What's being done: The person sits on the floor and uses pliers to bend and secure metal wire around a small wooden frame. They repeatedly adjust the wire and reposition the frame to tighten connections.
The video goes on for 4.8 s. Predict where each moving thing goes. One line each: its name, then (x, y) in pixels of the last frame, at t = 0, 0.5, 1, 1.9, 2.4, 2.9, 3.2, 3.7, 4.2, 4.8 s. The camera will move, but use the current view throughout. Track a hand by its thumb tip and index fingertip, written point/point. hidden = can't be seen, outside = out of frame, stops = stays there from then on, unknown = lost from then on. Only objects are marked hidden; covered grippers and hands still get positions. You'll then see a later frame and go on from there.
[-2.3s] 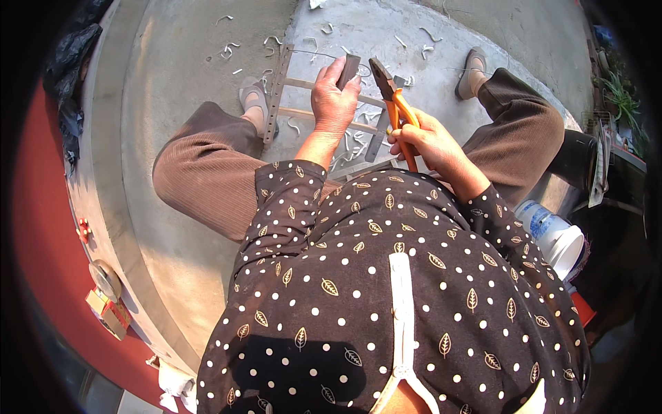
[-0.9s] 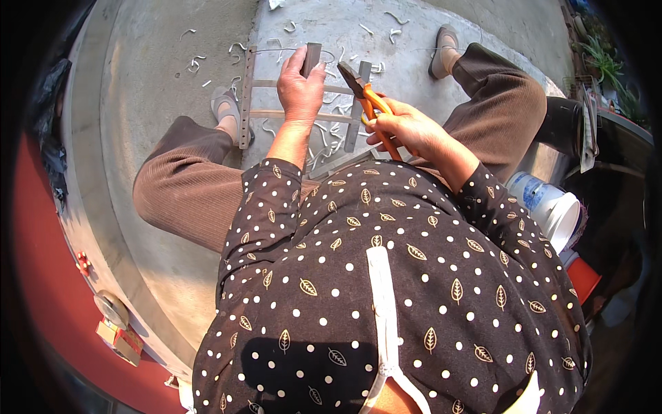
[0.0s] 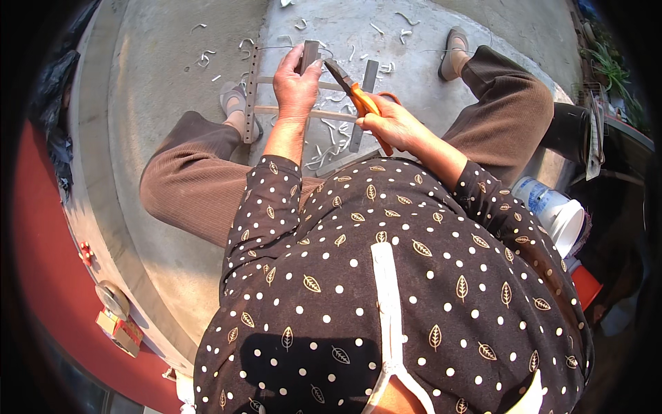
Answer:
orange-handled pliers: (356, 95) (348, 93) (342, 89) (374, 66) (376, 94) (367, 93) (377, 92) (364, 87) (359, 90) (349, 89)
left hand: (318, 64)/(305, 48) (313, 62)/(299, 48) (312, 61)/(298, 47) (326, 74)/(316, 54) (328, 71)/(320, 51) (318, 66)/(307, 49) (316, 63)/(304, 47) (318, 64)/(305, 48) (322, 64)/(310, 49) (326, 65)/(314, 48)
right hand: (360, 122)/(356, 101) (349, 117)/(347, 93) (343, 114)/(342, 90) (415, 76)/(403, 64) (393, 123)/(386, 121) (381, 120)/(375, 108) (392, 120)/(384, 100) (372, 112)/(360, 101) (359, 105)/(353, 104) (340, 98)/(339, 101)

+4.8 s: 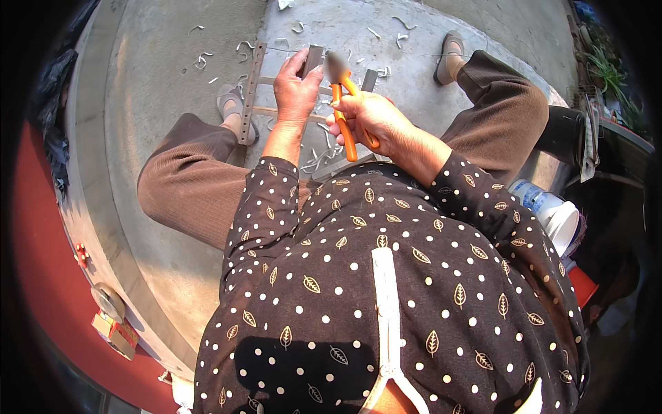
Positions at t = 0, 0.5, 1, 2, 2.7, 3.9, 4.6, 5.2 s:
orange-handled pliers: (344, 93) (341, 92) (333, 89) (341, 92) (348, 99) (369, 100) (370, 103) (368, 98)
left hand: (321, 69)/(310, 52) (315, 67)/(304, 51) (312, 67)/(298, 51) (308, 72)/(297, 52) (317, 75)/(310, 56) (316, 76)/(308, 56) (309, 80)/(308, 60) (311, 82)/(312, 61)
right hand: (336, 102)/(334, 105) (344, 104)/(325, 106) (338, 108)/(318, 105) (346, 104)/(338, 120) (353, 113)/(338, 124) (392, 128)/(377, 124) (385, 131)/(368, 101) (387, 115)/(370, 90)

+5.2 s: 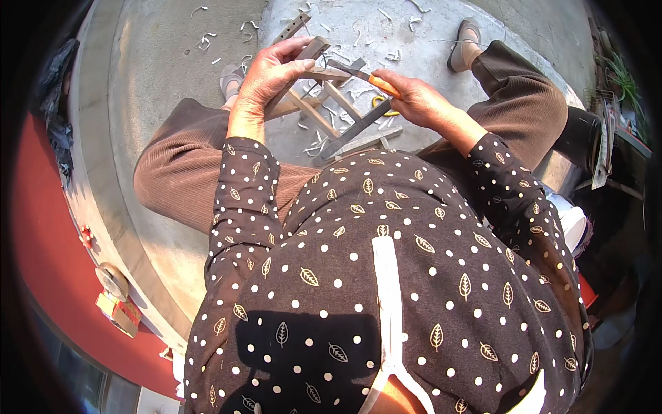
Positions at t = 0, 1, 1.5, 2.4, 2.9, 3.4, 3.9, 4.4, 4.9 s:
wooden folding stool frame: (319, 91) (316, 95) (318, 94) (317, 94) (323, 93) (311, 94) (305, 91) (300, 85) (302, 85)
orange-handled pliers: (374, 81) (369, 76) (369, 72) (369, 76) (397, 37) (366, 86) (380, 89) (346, 81) (328, 80)
left hand: (312, 63)/(314, 40) (310, 65)/(312, 42) (317, 69)/(320, 45) (311, 66)/(314, 43) (334, 63)/(334, 41) (320, 61)/(319, 39) (308, 54)/(301, 34) (294, 45)/(283, 29) (302, 47)/(291, 30)
right hand: (394, 100)/(376, 73) (384, 89)/(375, 66) (392, 78)/(371, 60) (392, 103)/(389, 91) (402, 43)/(426, 38) (379, 119)/(376, 114) (379, 112)/(374, 109) (347, 86)/(326, 98) (329, 84)/(307, 99)

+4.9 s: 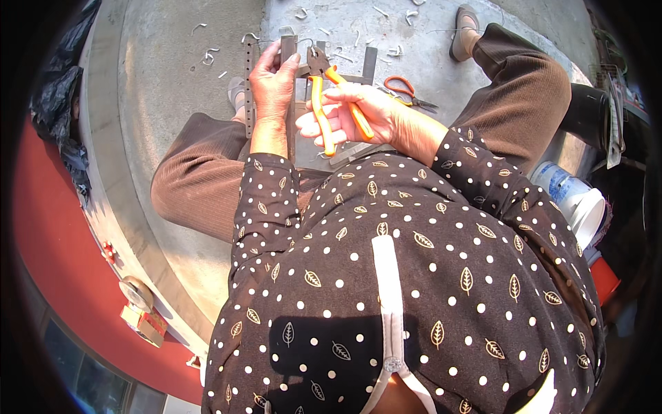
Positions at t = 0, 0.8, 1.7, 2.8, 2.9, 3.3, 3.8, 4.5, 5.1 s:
wooden folding stool frame: (303, 93) (304, 92) (304, 93) (308, 95) (308, 96) (312, 98) (314, 92) (320, 94) (312, 91)
orange-handled pliers: (326, 86) (325, 83) (333, 84) (350, 71) (353, 68) (358, 64) (357, 75) (358, 91) (339, 92)
left hand: (298, 56)/(285, 40) (303, 58)/(290, 42) (301, 59)/(289, 41) (309, 65)/(301, 45) (309, 67)/(300, 46) (307, 72)/(299, 48) (313, 73)/(305, 48) (328, 87)/(322, 60) (324, 69)/(304, 48)
right hand: (327, 90)/(308, 107) (324, 92)/(307, 105) (334, 100)/(327, 110) (354, 88)/(343, 92) (361, 88)/(350, 91) (378, 91)/(361, 91) (372, 103)/(357, 107) (373, 114)/(360, 119) (346, 120)/(337, 123)

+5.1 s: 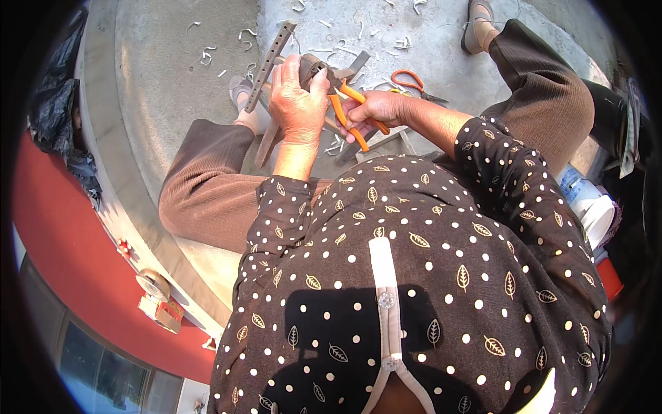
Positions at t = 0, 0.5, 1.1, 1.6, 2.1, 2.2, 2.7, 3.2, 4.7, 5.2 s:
wooden folding stool frame: (312, 98) (308, 99) (300, 100) (299, 98) (301, 100) (303, 100) (300, 101) (300, 101) (307, 98) (270, 59)
orange-handled pliers: (341, 93) (322, 95) (338, 109) (354, 93) (352, 106) (352, 105) (349, 104) (351, 102) (345, 96) (415, 30)
left hand: (323, 75)/(301, 55) (297, 73)/(277, 58) (285, 67)/(265, 57) (274, 76)/(252, 67) (271, 85)/(253, 75) (274, 86)/(256, 74) (268, 84)/(253, 72) (271, 82)/(258, 70) (284, 78)/(268, 62) (318, 57)/(315, 33)
right hand: (349, 122)/(340, 125) (329, 128)/(318, 131) (358, 135)/(344, 136) (361, 118)/(355, 108) (352, 133)/(345, 130) (350, 131)/(344, 131) (345, 133)/(340, 129) (345, 130)/(338, 128) (345, 128)/(338, 128) (405, 44)/(409, 46)

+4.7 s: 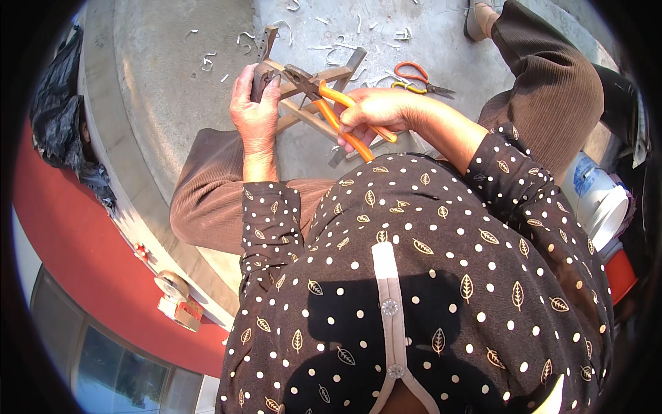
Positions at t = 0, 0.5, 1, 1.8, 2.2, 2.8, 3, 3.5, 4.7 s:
wooden folding stool frame: (302, 98) (259, 62) (295, 48) (342, 67) (336, 71) (342, 72) stops
orange-handled pliers: (324, 97) (410, 16) (429, 44) (416, 51) stops
left hand: (276, 81)/(258, 66) (310, 55)/(301, 31) (301, 51)/(284, 27) (297, 84)/(285, 94) (293, 79)/(283, 90) (293, 85)/(285, 94) (292, 82)/(284, 90) (290, 85)/(281, 91) (287, 86)/(280, 92)
right hand: (342, 128)/(337, 128) (405, 33)/(410, 35) (420, 60)/(432, 64) (378, 25)/(382, 32) (379, 25)/(375, 46) (385, 36)/(389, 52) (385, 34)/(389, 50) (386, 39)/(392, 54) (389, 46)/(393, 60)

